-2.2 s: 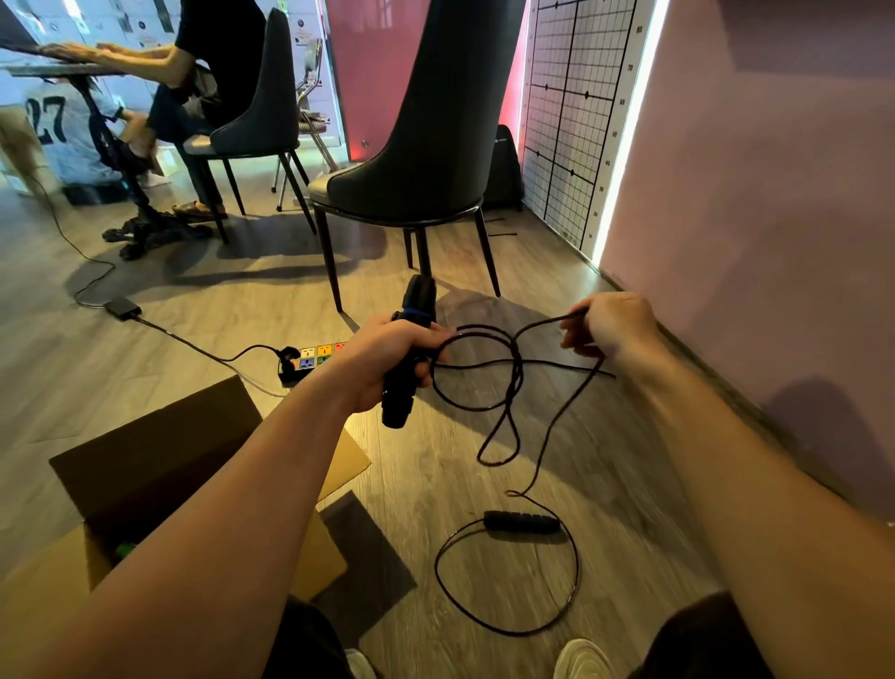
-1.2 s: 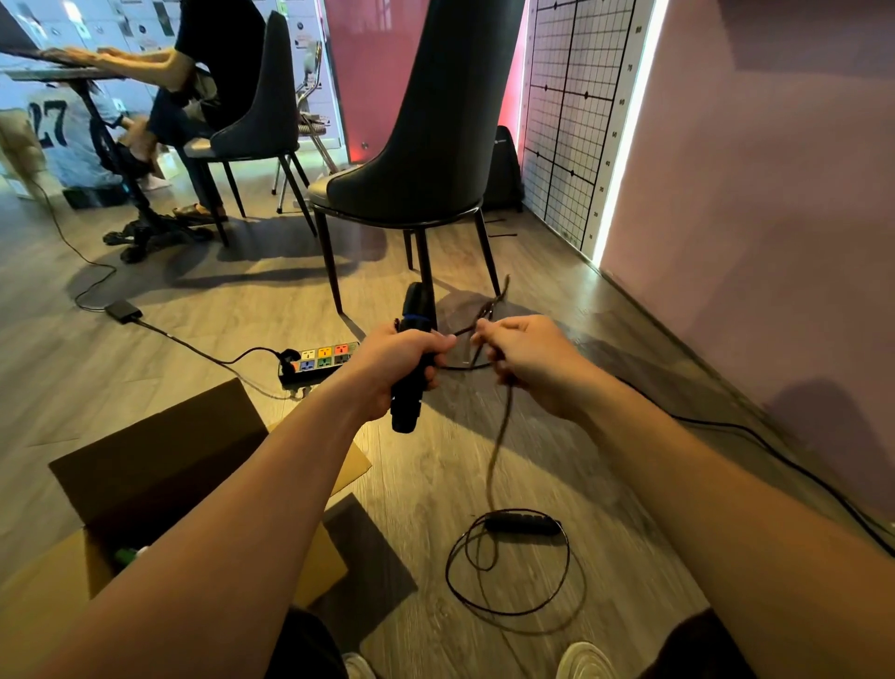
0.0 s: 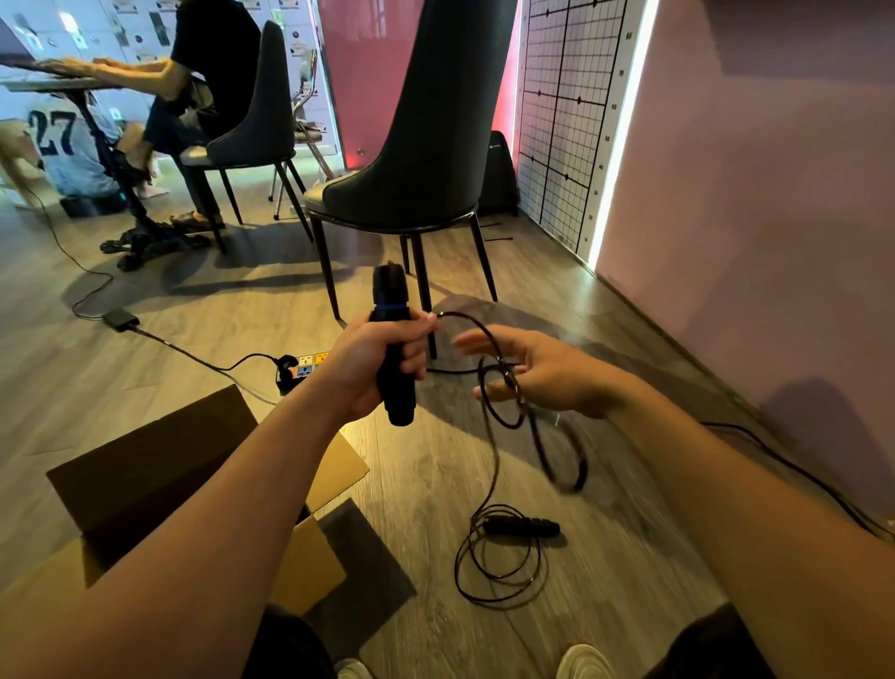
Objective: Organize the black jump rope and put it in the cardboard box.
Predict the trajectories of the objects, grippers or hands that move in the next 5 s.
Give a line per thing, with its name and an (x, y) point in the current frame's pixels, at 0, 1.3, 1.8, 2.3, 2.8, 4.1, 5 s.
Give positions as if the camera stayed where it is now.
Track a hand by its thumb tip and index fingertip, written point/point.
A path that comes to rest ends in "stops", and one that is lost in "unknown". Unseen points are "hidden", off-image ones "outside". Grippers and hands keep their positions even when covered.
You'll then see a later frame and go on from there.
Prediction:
black jump rope: (394, 347) (377, 385) (379, 373) (422, 384) (391, 368) (309, 314) (348, 344)
left hand: (435, 328)/(432, 326) (424, 354)/(416, 361) (419, 339)/(416, 343) (469, 353)/(472, 362) (374, 299)/(403, 337) (216, 295)/(285, 282) (307, 287)/(360, 320)
right hand: (480, 393)/(455, 345) (581, 266)/(568, 291) (628, 329)/(617, 357) (465, 332)/(458, 322) (494, 302)/(481, 336) (515, 332)/(524, 352) (540, 305)/(543, 330)

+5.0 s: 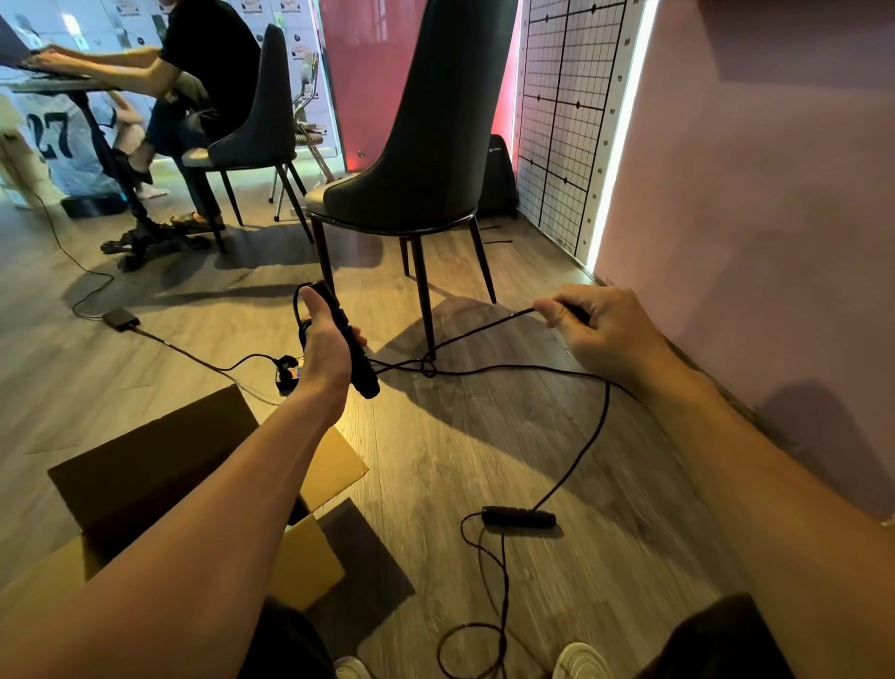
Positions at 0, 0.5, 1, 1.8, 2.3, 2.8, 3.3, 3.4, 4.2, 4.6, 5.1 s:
black jump rope: (348, 343) (416, 438) (435, 358) (403, 320) (463, 390) (425, 298) (367, 337) (406, 359) (434, 327) (360, 320) (414, 379)
left hand: (309, 287)/(361, 320) (449, 352)/(454, 449) (368, 254)/(464, 327) (369, 260)/(426, 301) (454, 280)/(505, 402) (306, 268)/(425, 256) (318, 286)/(379, 306) (372, 289)/(426, 332) (339, 259)/(454, 290) (267, 296)/(334, 289) (400, 303)/(446, 369)
right hand: (536, 305)/(539, 330) (605, 242)/(611, 299) (588, 287)/(585, 333) (469, 352)/(477, 371) (505, 317)/(511, 306) (477, 357)/(477, 386) (478, 364)/(491, 374) (480, 345)/(494, 349) (482, 339)/(514, 391) (458, 408)/(496, 432) (474, 358)/(507, 366)

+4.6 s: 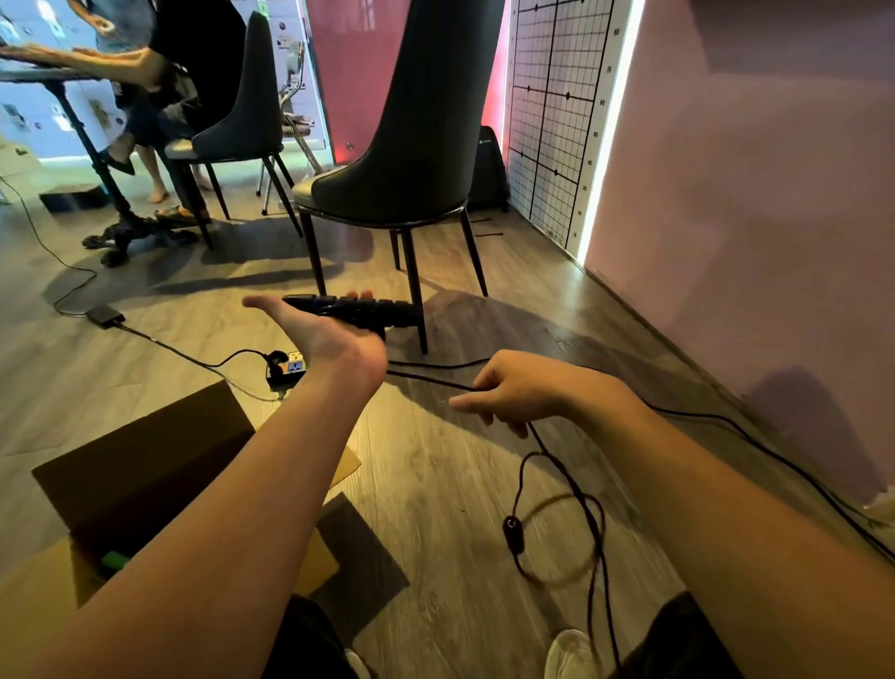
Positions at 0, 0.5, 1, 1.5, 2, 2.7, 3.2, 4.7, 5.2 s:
black jump rope: (350, 312) (405, 371) (428, 407) (437, 332) (358, 283) (333, 305) (351, 358) (439, 399) (425, 330)
left hand: (254, 289)/(323, 281) (390, 295)/(438, 361) (455, 301)/(461, 412) (345, 248)/(452, 290) (274, 246)/(358, 246) (291, 267)/(324, 268) (360, 304)/(385, 328) (439, 295)/(476, 413) (322, 257)/(445, 284)
right hand: (450, 400)/(488, 424) (466, 350)/(498, 357) (475, 338)/(518, 352) (467, 350)/(472, 365) (450, 377)/(456, 378) (487, 326)/(478, 355) (545, 294)/(542, 327) (527, 271)/(522, 309) (495, 318)/(500, 349)

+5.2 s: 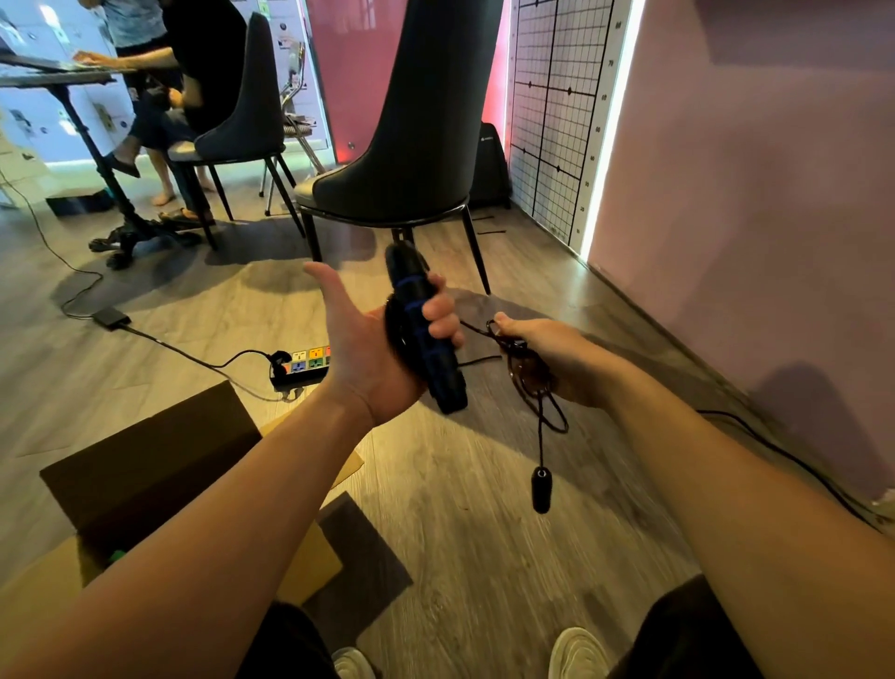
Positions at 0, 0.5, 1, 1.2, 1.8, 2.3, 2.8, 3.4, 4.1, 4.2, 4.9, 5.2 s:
black jump rope: (422, 329) (324, 311) (355, 316) (350, 315) (329, 339) (351, 387) (312, 303) (404, 411) (349, 296) (326, 299) (287, 315) (267, 324)
left hand: (317, 257)/(441, 283) (250, 275)/(324, 278) (329, 282)/(371, 283) (327, 279)/(360, 280) (337, 297)/(355, 299) (375, 318)/(386, 355) (266, 281)/(303, 273) (436, 326)/(441, 420) (278, 275)/(340, 262) (259, 283)/(314, 269) (243, 284)/(281, 289) (221, 289)/(255, 297)
right hand: (494, 316)/(499, 348) (472, 348)/(493, 371) (478, 347)/(498, 364) (468, 394)/(488, 411) (523, 353)/(528, 376) (550, 340)/(558, 365) (479, 361)/(488, 387) (510, 283)/(507, 301) (487, 339)/(494, 372) (485, 339)/(504, 375) (504, 319)/(512, 349) (521, 278)/(545, 342)

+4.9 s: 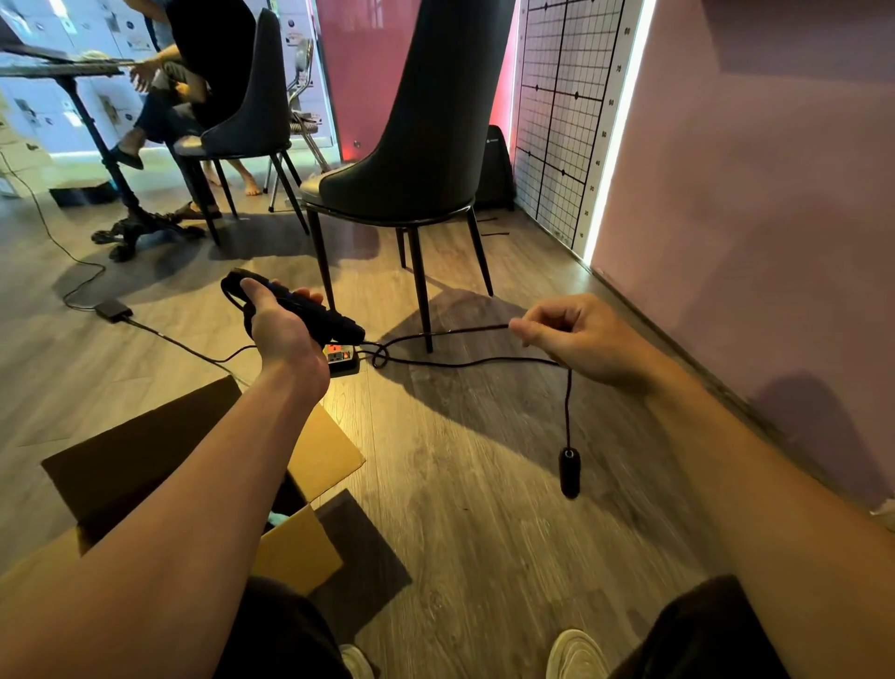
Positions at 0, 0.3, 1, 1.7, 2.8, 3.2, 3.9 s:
black jump rope: (299, 311) (280, 319) (444, 420) (362, 307) (404, 325) (356, 303) (408, 354)
left hand: (255, 279)/(292, 285) (233, 283)/(267, 292) (455, 309)/(481, 425) (285, 266)/(369, 274) (352, 241)/(425, 298) (298, 261)/(348, 274) (426, 297)/(436, 341)
right hand: (515, 320)/(522, 350) (534, 279)/(555, 344) (560, 271)/(559, 304) (475, 376)/(511, 398) (462, 364)/(483, 396) (452, 429)/(469, 413) (462, 364)/(452, 312)

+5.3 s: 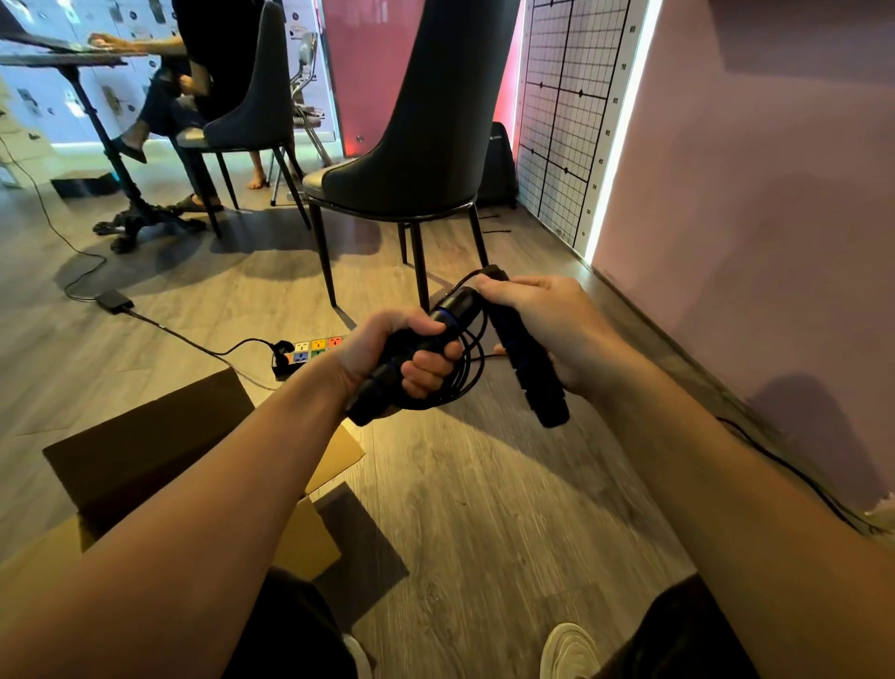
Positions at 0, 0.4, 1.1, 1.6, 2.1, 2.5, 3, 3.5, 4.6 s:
black jump rope: (450, 344) (460, 345) (442, 332) (441, 324) (365, 362) (293, 396) (210, 457) (229, 493) (226, 505)
left hand: (456, 341)/(460, 357) (456, 313)/(469, 330) (452, 285)/(467, 315) (459, 282)/(467, 315) (342, 337)/(371, 349) (258, 362)/(288, 368) (183, 431)/(185, 411) (210, 478)/(202, 472) (164, 540)/(163, 540)
right hand: (478, 283)/(479, 296) (479, 279)/(452, 309) (468, 254)/(452, 282) (455, 246)/(446, 259) (371, 291)/(346, 321) (286, 336)/(266, 342) (220, 424)/(197, 417) (228, 472)/(240, 458) (256, 494)/(256, 484)

